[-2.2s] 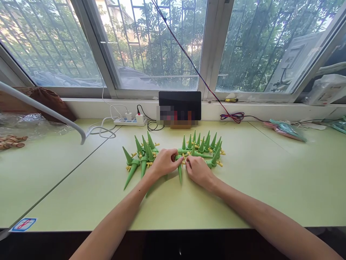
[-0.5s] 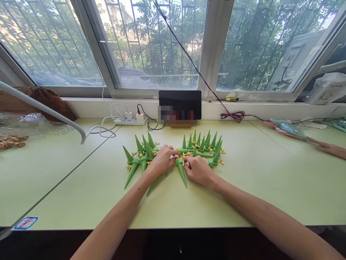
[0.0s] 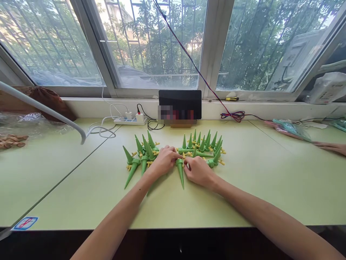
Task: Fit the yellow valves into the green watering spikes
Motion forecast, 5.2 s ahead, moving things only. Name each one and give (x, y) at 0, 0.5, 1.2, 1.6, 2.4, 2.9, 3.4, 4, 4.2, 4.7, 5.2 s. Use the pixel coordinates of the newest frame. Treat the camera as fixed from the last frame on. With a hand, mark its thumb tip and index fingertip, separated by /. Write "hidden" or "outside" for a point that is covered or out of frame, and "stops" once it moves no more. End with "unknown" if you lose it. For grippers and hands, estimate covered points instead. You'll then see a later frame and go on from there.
green watering spike: (181, 172) (179, 172) (178, 173) (178, 173) (178, 173) (178, 173) (178, 173) (178, 175) (177, 175) (176, 168) (176, 165)
yellow valve: hidden hidden hidden (178, 154) (184, 154) stops
left hand: (174, 158)/(185, 159) (178, 157)/(182, 159) (176, 157)/(178, 160) (176, 156)/(177, 160) (184, 154)/(183, 156) (182, 152)/(184, 155) (182, 151)/(181, 156) (184, 161)/(178, 165) (184, 162)/(179, 166) (182, 152)/(179, 158) (179, 148)/(176, 154)
right hand: (187, 166)/(186, 169) (185, 166)/(185, 170) (184, 167)/(184, 171) (184, 167)/(185, 172) (185, 157)/(182, 157) (187, 154)/(184, 155) (187, 153)/(185, 155) (188, 153)/(186, 154) (188, 154)/(186, 154) (188, 154)/(186, 154) (188, 156)/(188, 158)

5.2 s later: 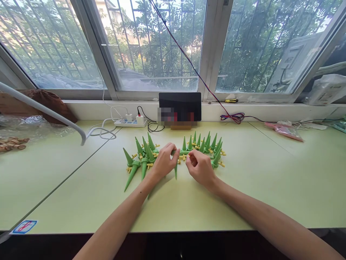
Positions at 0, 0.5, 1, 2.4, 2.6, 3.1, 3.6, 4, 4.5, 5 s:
right hand: (188, 158)/(188, 160) (186, 159)/(185, 162) (185, 159)/(184, 163) (184, 160)/(182, 162) (184, 160)/(183, 163) (184, 160)/(184, 165) (183, 160)/(185, 166) (183, 160)/(186, 168) (183, 160)/(187, 168) (184, 159)/(191, 168)

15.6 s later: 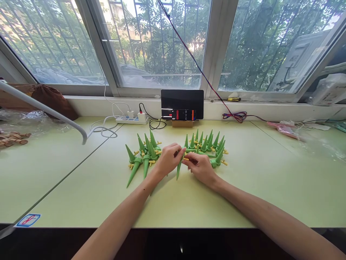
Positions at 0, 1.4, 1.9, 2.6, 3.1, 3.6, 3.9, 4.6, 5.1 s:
green watering spike: (179, 166) (188, 166) (190, 165) (189, 167) (189, 159) (189, 159) (189, 159) hidden hidden
green watering spike: hidden (170, 168) (170, 168) (170, 168) (170, 168) (170, 168) (169, 169) (179, 160) (181, 161)
left hand: (184, 149)/(179, 158) (181, 145)/(180, 151) (176, 142)/(175, 149) (170, 138)/(170, 146) (172, 144)/(172, 148) (171, 149)/(171, 150) (173, 148)/(173, 148) (175, 145)/(177, 147) (176, 145)/(177, 146)
right hand: (183, 161)/(184, 163) (188, 157)/(190, 161) (189, 157)/(191, 159) (187, 158)/(187, 159) (178, 176)/(178, 179) (181, 168)/(182, 172) (175, 176)/(173, 174) (179, 170)/(179, 175) (187, 167)/(180, 171)

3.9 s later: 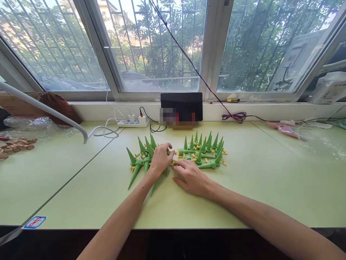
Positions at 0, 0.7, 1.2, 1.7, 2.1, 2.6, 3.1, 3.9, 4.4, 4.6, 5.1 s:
green watering spike: (167, 170) (175, 162) (176, 163) (179, 166) stops
yellow valve: (176, 162) (178, 162) (179, 160) (181, 158) (181, 157) (182, 157) (183, 157) (182, 158) (183, 160) stops
left hand: (173, 150)/(173, 150) (175, 147)/(177, 149) (176, 147)/(177, 148) (180, 152)/(181, 153) (180, 152)/(182, 154) (180, 153)/(183, 155) stops
right hand: (175, 178)/(174, 175) (179, 171)/(179, 177) (187, 168)/(180, 173) (187, 161)/(179, 161) (187, 161)/(179, 162) (187, 160)/(180, 162) (188, 161)/(180, 163) (187, 159)/(181, 162) stops

